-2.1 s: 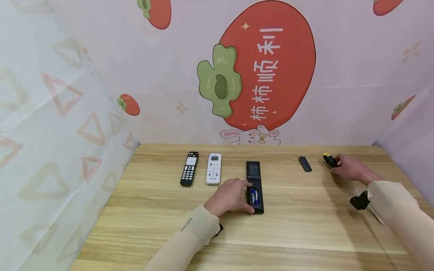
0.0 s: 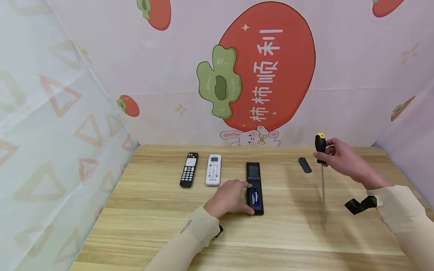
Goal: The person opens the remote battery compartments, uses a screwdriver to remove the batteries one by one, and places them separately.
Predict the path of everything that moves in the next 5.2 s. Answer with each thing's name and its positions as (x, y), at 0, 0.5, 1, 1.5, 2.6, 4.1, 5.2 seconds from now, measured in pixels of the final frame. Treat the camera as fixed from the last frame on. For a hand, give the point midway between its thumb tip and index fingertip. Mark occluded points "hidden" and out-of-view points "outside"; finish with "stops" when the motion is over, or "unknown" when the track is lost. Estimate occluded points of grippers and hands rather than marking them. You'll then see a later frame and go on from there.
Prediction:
black and yellow screwdriver: (322, 163) (315, 161) (310, 161) (308, 160) (300, 161) (289, 173) (284, 174)
right hand: (316, 150) (311, 149) (309, 150) (309, 152) (301, 154) (289, 167) (281, 172)

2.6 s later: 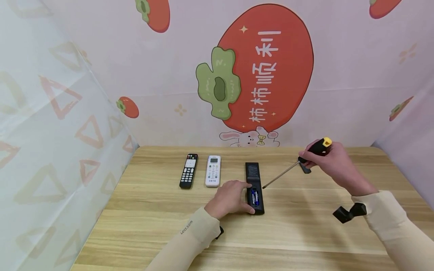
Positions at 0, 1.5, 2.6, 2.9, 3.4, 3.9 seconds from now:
black and yellow screwdriver: (299, 162) (289, 174) (283, 175) (279, 178) (279, 180) (279, 189)
right hand: (300, 155) (289, 168) (281, 172) (276, 174) (277, 177) (274, 191)

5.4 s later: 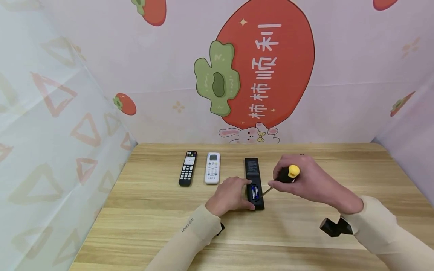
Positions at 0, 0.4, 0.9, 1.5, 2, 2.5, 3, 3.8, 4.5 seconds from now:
black and yellow screwdriver: (277, 184) (279, 189) (280, 187) (279, 186) (283, 180) (285, 175) (284, 173) (283, 175) (280, 174)
blue battery: (257, 192) (296, 181) (364, 161) stops
right hand: (270, 187) (271, 197) (274, 194) (274, 192) (278, 185) (281, 177) (281, 176) (279, 177) (275, 179)

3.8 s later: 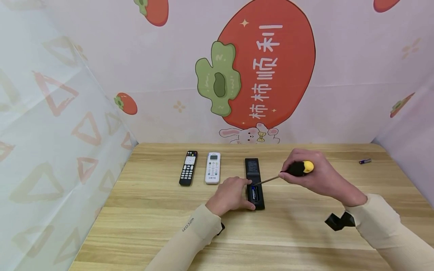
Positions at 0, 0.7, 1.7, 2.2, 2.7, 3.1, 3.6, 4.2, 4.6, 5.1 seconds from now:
black and yellow screwdriver: (283, 175) (281, 174) (275, 170) (268, 162) (267, 159) (266, 156) (267, 166) (265, 179) (267, 178) (267, 172)
right hand: (280, 177) (276, 178) (271, 173) (263, 164) (260, 157) (260, 152) (261, 167) (260, 185) (262, 185) (262, 176)

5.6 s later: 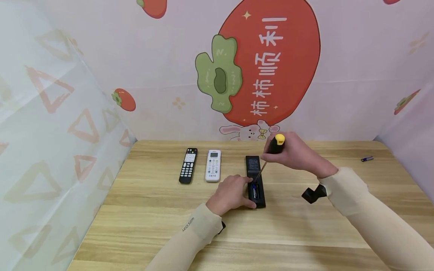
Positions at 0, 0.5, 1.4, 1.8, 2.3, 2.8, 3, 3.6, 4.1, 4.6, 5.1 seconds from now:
black and yellow screwdriver: (267, 160) (270, 157) (275, 154) (275, 156) (274, 159) (278, 159) (282, 159) (298, 156) (312, 152) (326, 159) (335, 162)
blue battery: (254, 190) (254, 190) (236, 140) (226, 160) stops
right hand: (261, 158) (264, 153) (269, 151) (270, 153) (268, 156) (272, 156) (275, 156) (292, 150) (305, 142) (313, 150) (322, 156)

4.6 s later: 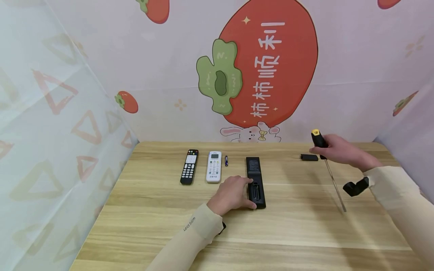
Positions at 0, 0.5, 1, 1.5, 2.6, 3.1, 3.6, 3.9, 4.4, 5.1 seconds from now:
black and yellow screwdriver: (325, 160) (334, 163) (338, 165) (338, 165) (336, 169) stops
left hand: (252, 195) (252, 195) (252, 195) (252, 195) (252, 195) (252, 194) (247, 189) (241, 184) (232, 183) (225, 181)
right hand: (312, 151) (321, 157) (327, 161) (328, 162) (331, 167) (329, 167) (324, 162) (308, 160) (265, 168) (251, 177)

